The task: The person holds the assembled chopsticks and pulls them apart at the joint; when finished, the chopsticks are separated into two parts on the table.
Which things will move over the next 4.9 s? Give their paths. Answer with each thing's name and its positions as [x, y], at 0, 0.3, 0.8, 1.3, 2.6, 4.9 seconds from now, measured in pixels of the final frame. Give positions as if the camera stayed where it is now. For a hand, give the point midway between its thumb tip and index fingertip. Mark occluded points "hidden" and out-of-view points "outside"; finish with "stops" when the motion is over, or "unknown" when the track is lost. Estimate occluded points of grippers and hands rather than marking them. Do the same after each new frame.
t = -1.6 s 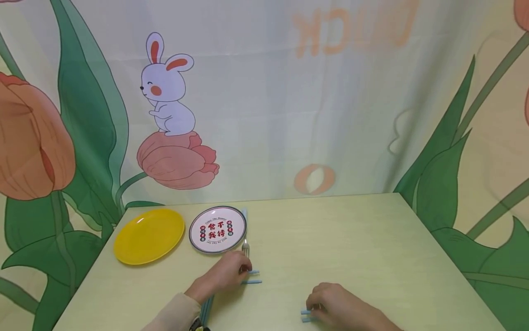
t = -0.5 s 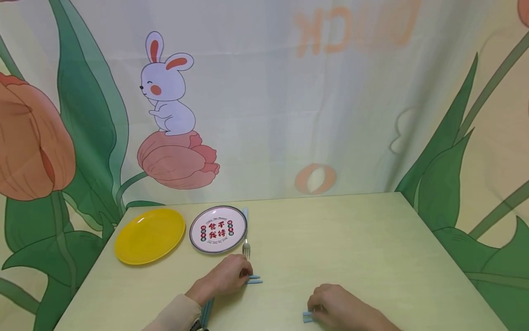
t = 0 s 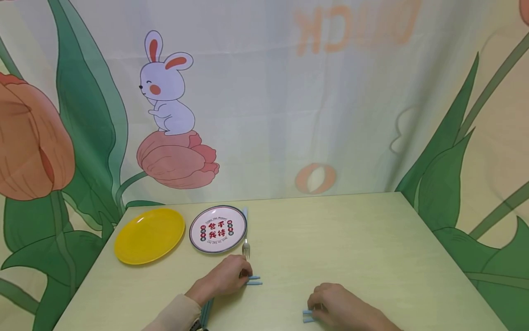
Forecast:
left hand: [252, 268] [252, 268] [250, 267] [241, 267] [220, 299] unknown

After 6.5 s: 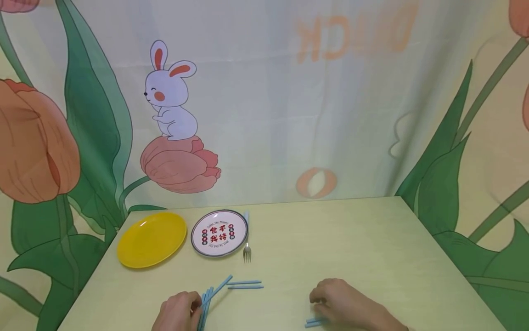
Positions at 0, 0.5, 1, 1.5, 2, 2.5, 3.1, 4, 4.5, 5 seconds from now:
light blue chopstick tip half: [204, 302] [212, 291] [228, 284] [236, 278] [245, 274] [252, 272] [258, 272] [261, 276] [262, 277] [203, 253]
light blue chopstick handle half: [222, 284] [233, 278] [248, 274] [257, 272] [265, 269] [273, 269] [279, 270] [280, 276] [277, 276] [326, 259]
left hand: [209, 301] [216, 286] [228, 278] [235, 272] [242, 268] [249, 266] [256, 265] [262, 267] [265, 268] [216, 251]
right hand: [308, 294] [305, 285] [297, 277] [288, 269] [285, 265] [279, 263] [276, 266] [273, 269] [274, 268] [317, 254]

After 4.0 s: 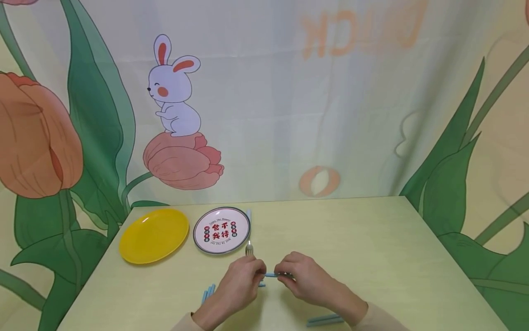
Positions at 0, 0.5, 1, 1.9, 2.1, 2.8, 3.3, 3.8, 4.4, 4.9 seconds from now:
light blue chopstick tip half: [263, 275] [265, 275] [205, 250] [228, 265] [230, 265] [237, 266] [242, 265] [247, 264] [250, 264] [251, 267]
light blue chopstick handle half: [283, 275] [280, 275] [329, 259] [316, 269] [316, 270] [314, 277] [314, 280] [314, 285] [314, 289] [315, 293]
left hand: [265, 266] [267, 266] [218, 248] [234, 258] [235, 257] [243, 258] [247, 257] [252, 255] [255, 255] [257, 256]
right hand: [276, 268] [276, 267] [320, 254] [311, 263] [311, 263] [309, 268] [309, 273] [308, 277] [309, 281] [309, 284]

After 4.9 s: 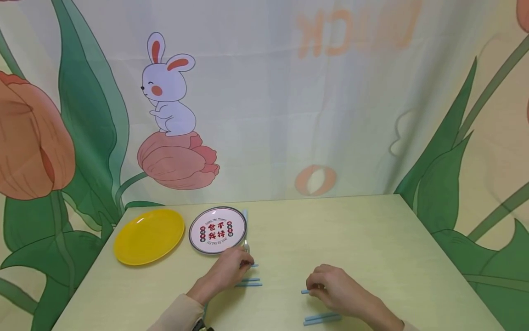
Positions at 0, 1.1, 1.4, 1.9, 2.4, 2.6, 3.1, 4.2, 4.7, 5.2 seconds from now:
light blue chopstick tip half: [248, 267] [249, 275] [249, 276] [249, 277] [250, 277] [250, 277] [249, 277] [241, 277] stops
light blue chopstick handle half: [312, 291] [313, 299] [313, 299] [314, 299] [314, 300] [314, 300] [314, 301] [313, 303] [313, 306] [315, 309]
left hand: [253, 256] [254, 265] [254, 267] [254, 267] [254, 267] [254, 267] [252, 266] [237, 273] [228, 286] [220, 298]
right hand: [306, 283] [307, 289] [307, 289] [308, 289] [308, 290] [309, 291] [308, 291] [308, 294] [308, 295] [310, 298]

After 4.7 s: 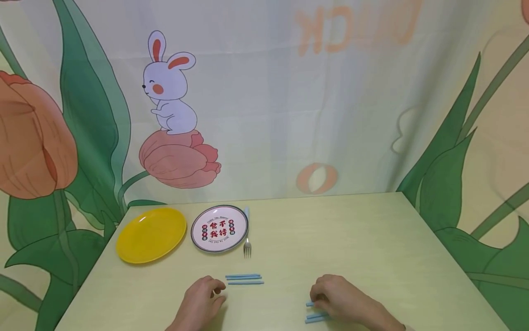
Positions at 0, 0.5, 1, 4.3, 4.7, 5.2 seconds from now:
light blue chopstick handle half: [315, 304] [317, 307] [318, 309] [319, 312] [325, 310] [325, 310]
light blue chopstick tip half: hidden hidden hidden [203, 314] [204, 310] [208, 303]
light blue chopstick handle half: hidden hidden hidden [216, 290] [219, 288] [227, 286]
left hand: [230, 284] [222, 296] [214, 305] [204, 312] [207, 307] [213, 300]
right hand: [310, 293] [312, 296] [312, 298] [311, 295] [310, 288] [308, 280]

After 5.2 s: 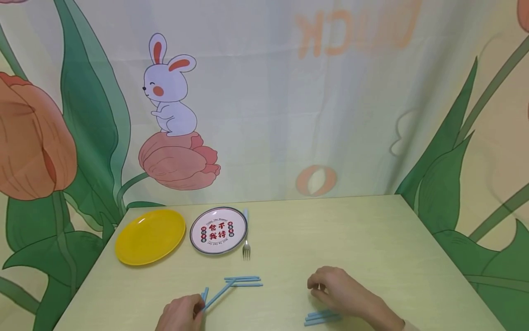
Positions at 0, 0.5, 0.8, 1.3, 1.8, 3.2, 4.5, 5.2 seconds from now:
light blue chopstick tip half: [207, 305] [214, 298] [221, 291] [230, 286] [241, 281] [261, 276] [265, 279] hidden
light blue chopstick handle half: [226, 288] [234, 284] [241, 280] [252, 278] [263, 276] [282, 274] [284, 277] hidden
left hand: [211, 303] [216, 292] [221, 285] [231, 280] [238, 275] [259, 269] [268, 269] unknown
right hand: [307, 282] [304, 275] [301, 270] [297, 267] [294, 265] [284, 265] [280, 270] unknown

